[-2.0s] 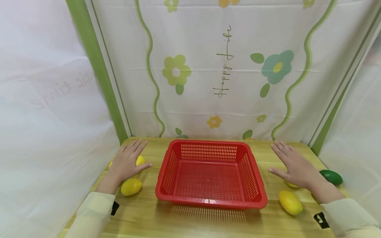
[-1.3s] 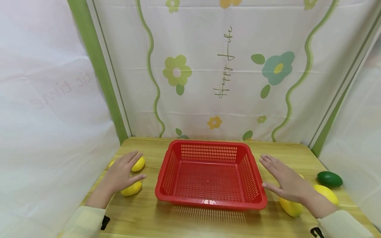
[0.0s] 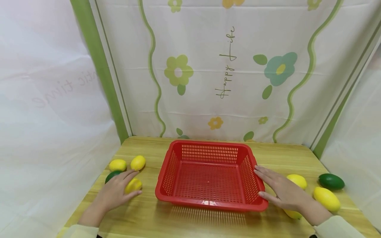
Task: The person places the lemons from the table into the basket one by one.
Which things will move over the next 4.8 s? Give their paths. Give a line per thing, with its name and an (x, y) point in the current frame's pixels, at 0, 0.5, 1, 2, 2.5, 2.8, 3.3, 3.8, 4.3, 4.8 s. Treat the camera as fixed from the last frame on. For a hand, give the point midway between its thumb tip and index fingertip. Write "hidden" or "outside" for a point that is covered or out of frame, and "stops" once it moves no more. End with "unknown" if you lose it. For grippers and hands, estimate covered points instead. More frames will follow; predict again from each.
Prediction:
yellow lemon: (133, 186) (133, 186) (133, 187) (135, 187) (135, 187) (136, 185) (138, 179) (138, 171) (140, 165) (145, 159)
left hand: (138, 183) (137, 188) (135, 189) (134, 188) (135, 189) (135, 188) (135, 180) (136, 171) (137, 165) (144, 161)

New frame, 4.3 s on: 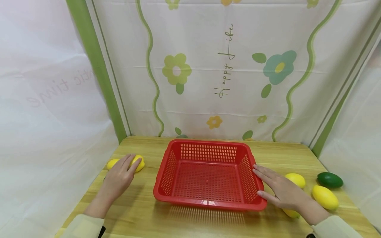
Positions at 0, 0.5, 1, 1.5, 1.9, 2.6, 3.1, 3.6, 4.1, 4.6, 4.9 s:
yellow lemon: (138, 165) (143, 159) (153, 156) (163, 154) (172, 154) (184, 158) (187, 161) (188, 162) (189, 163) (192, 168) (187, 175)
left hand: (134, 165) (142, 160) (153, 157) (163, 153) (171, 153) (183, 158) (187, 161) stops

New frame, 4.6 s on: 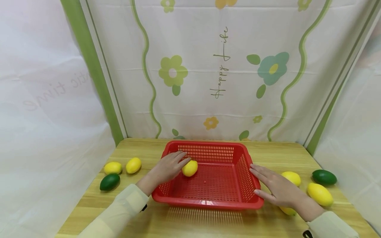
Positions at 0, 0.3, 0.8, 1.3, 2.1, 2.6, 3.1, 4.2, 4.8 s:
yellow lemon: (190, 168) (185, 175) stops
left hand: (186, 165) (186, 164) (181, 161) (162, 156) (130, 163) (121, 174) (115, 181) stops

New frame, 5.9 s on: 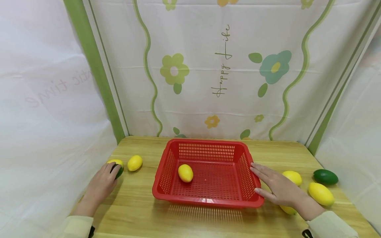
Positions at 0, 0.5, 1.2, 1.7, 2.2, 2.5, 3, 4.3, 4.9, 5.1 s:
dark green lemon: (117, 171) (123, 163) (139, 152) (152, 149) (164, 150) (175, 156) (184, 162) (190, 172) (192, 173) (232, 184)
left hand: (116, 174) (122, 164) (139, 154) (153, 151) (167, 152) (176, 158) (185, 166) (193, 178) stops

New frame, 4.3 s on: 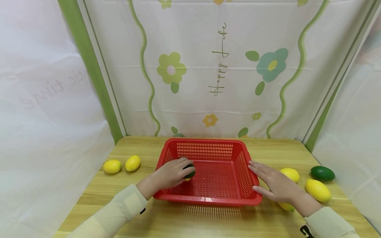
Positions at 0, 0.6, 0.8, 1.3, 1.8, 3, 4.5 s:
dark green lemon: (189, 171) (190, 172) (231, 183) stops
left hand: (192, 177) (192, 177) (191, 175) (189, 175) (187, 173) (150, 156) (137, 159)

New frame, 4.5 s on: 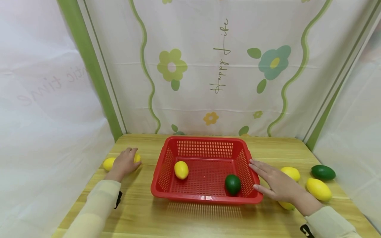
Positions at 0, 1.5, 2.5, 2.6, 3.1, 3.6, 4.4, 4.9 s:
yellow lemon: (135, 159) (136, 159) (137, 156) (137, 154) (138, 148) (140, 144) (144, 138) (151, 137)
left hand: (137, 157) (137, 159) (138, 155) (138, 154) (139, 149) (140, 144) (146, 139) (153, 138)

